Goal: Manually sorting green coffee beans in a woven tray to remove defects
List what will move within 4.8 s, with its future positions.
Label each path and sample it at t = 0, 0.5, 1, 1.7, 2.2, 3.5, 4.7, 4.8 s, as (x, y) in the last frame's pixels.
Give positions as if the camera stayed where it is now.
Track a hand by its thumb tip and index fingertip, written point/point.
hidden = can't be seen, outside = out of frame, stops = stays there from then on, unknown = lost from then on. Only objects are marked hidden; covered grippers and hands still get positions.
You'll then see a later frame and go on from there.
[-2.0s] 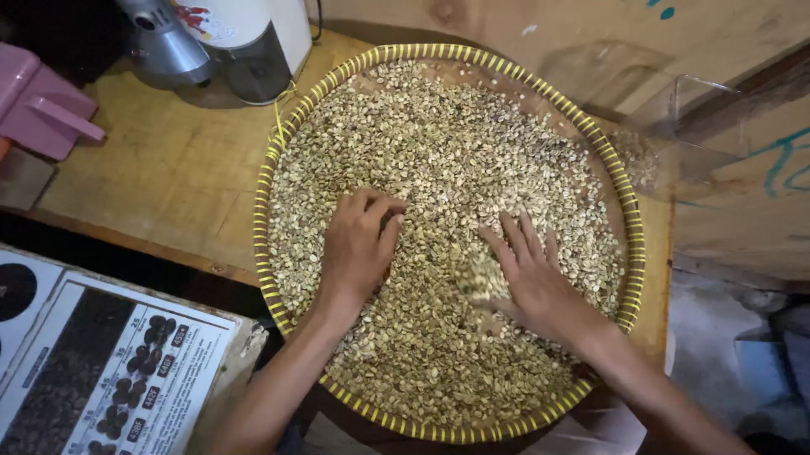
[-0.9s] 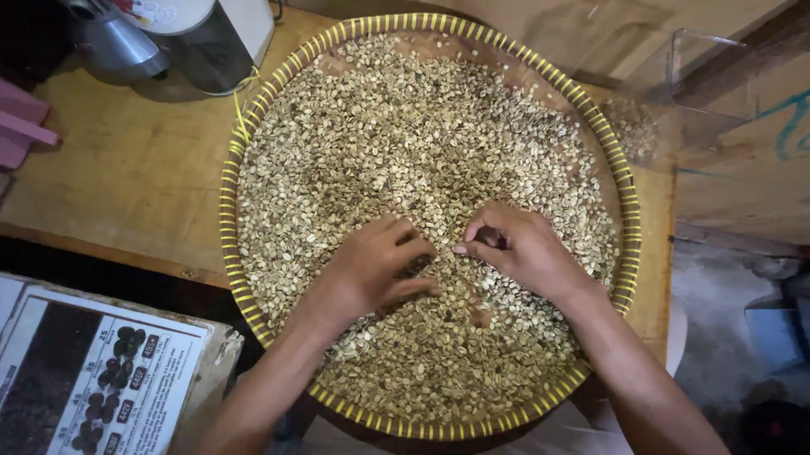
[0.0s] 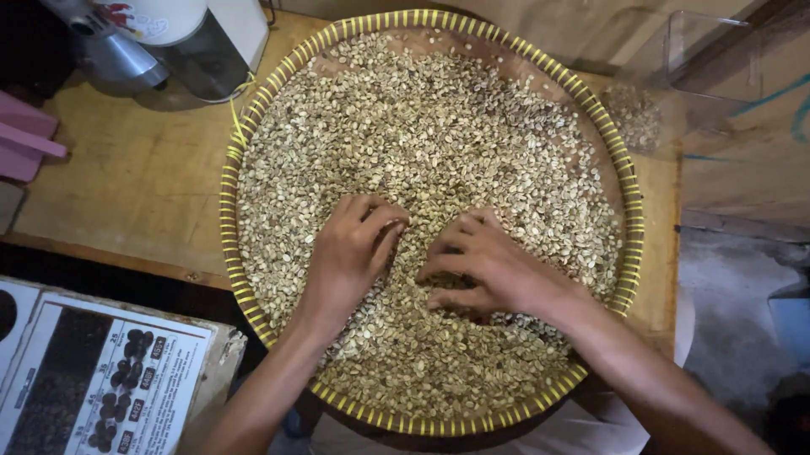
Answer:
left hand: (398, 228)/(405, 223) (394, 233)/(397, 226) (392, 234)/(394, 229) (394, 233)/(401, 229) (391, 230)/(400, 225) (398, 234)/(396, 231) (417, 244)/(417, 240) (424, 251)/(424, 243)
right hand: (430, 309)/(426, 282) (407, 324)/(407, 311) (404, 328)/(404, 318) (438, 239)/(439, 227) (463, 231)/(446, 221) (474, 218)/(479, 209) (466, 233)/(444, 232) (462, 238)/(433, 234)

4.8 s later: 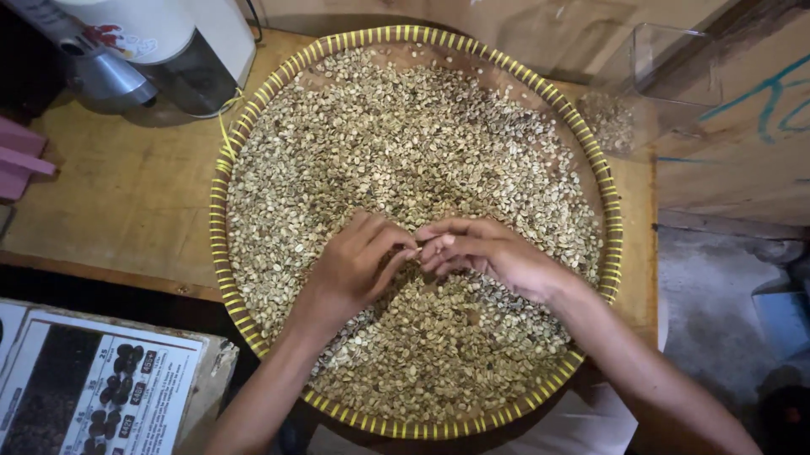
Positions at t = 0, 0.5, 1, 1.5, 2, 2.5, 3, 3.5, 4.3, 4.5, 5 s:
left hand: (409, 256)/(409, 248) (406, 251)/(391, 235) (370, 233)/(372, 227) (390, 246)/(383, 235) (386, 236)/(381, 228) (385, 244)/(388, 238) (390, 260)/(390, 261) (403, 261)/(394, 260) (393, 260)/(394, 255) stops
right hand: (444, 242)/(417, 239) (452, 220)/(441, 220) (431, 268)/(412, 260) (439, 239)/(431, 226) (452, 253)/(440, 256) (441, 280)/(432, 254) (446, 261)/(418, 252) (457, 244)/(445, 236) (432, 287)/(421, 285) (427, 296)/(422, 293) (437, 285)/(431, 281)

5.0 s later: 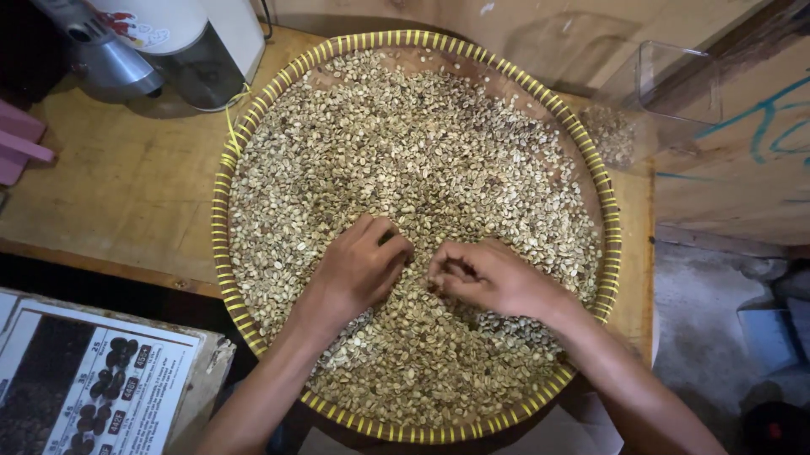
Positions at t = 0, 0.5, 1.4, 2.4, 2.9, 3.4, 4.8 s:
left hand: (398, 258)/(399, 257) (406, 271)/(407, 265) (412, 259)/(413, 249) (438, 358)/(434, 296) (407, 258)/(403, 250) (405, 327)/(398, 282) (350, 258)/(358, 250)
right hand: (443, 287)/(437, 283) (457, 252)/(456, 256) (492, 333)/(481, 320) (499, 289)/(486, 293) (423, 371)/(411, 360) (418, 251)/(408, 235) (445, 262)/(421, 242)

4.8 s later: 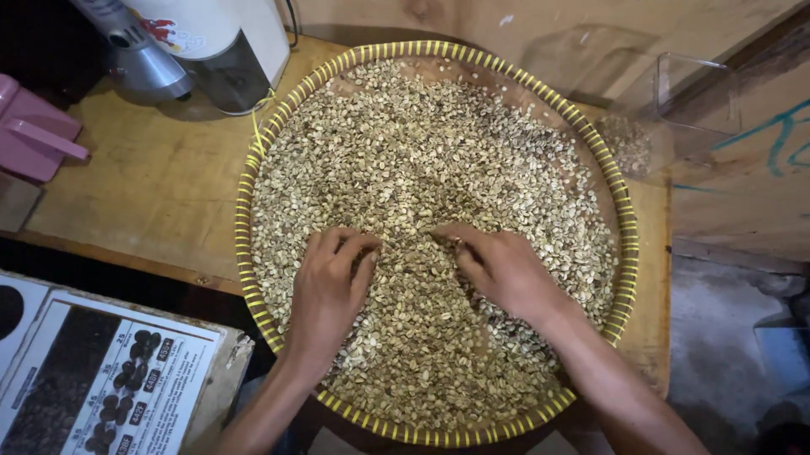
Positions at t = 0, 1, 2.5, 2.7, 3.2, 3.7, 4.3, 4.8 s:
left hand: (370, 258)/(378, 250) (380, 264)/(386, 253) (377, 265)/(387, 255) (405, 286)/(405, 282) (399, 286)/(402, 281) (399, 285)/(402, 280) (415, 295)/(430, 267) (404, 285)/(401, 282)
right hand: (464, 264)/(440, 244) (447, 277)/(426, 254) (435, 285)/(424, 280) (441, 306)/(436, 306) (438, 314)/(426, 303) (448, 300)/(439, 285) (494, 226)/(485, 246) (462, 244)/(476, 241)

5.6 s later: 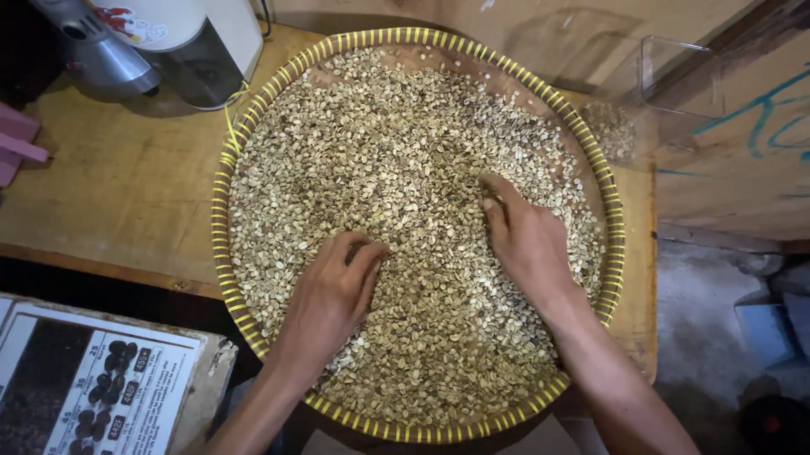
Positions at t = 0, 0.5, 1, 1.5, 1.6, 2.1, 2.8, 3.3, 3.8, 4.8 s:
left hand: (374, 270)/(384, 257) (356, 266)/(371, 246) (377, 268)/(375, 246) (365, 262)/(373, 254) (373, 268)/(378, 255) (377, 273)/(385, 247) (380, 272)/(389, 263) (374, 274)/(383, 266) (374, 273)/(381, 267) (375, 269)/(377, 239)
right hand: (486, 209)/(480, 186) (427, 292)/(417, 294) (460, 236)/(454, 213) (468, 243)/(445, 235) (479, 226)/(462, 212) (459, 255)/(443, 258) (430, 265)/(419, 264) (420, 272)/(412, 257) (425, 270)/(421, 263) (474, 200)/(479, 222)

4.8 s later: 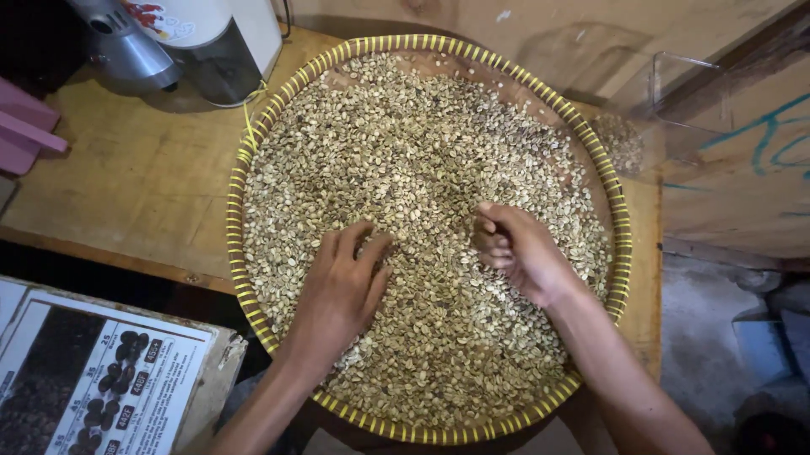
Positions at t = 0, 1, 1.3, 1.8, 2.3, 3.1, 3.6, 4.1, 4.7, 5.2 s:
handful of defective coffee beans: hidden hidden hidden hidden hidden (444, 246) (446, 255) (435, 270) (448, 247) (430, 263)
left hand: (388, 271)/(391, 241) (320, 249)/(309, 206) (354, 255)/(363, 223) (370, 260)/(395, 229) (350, 245)/(359, 233) (396, 272)/(394, 255) (361, 261)/(378, 256) (361, 263)/(375, 260) (376, 268)/(386, 264) (379, 272)/(386, 271)
right hand: (487, 206)/(491, 228) (372, 242)/(380, 253) (431, 234)/(433, 251) (430, 221)/(421, 218) (413, 324)/(417, 279) (421, 270)/(419, 259) (423, 281)/(418, 271) (412, 288)/(403, 284) (432, 262)/(421, 260) (418, 276)/(412, 270)

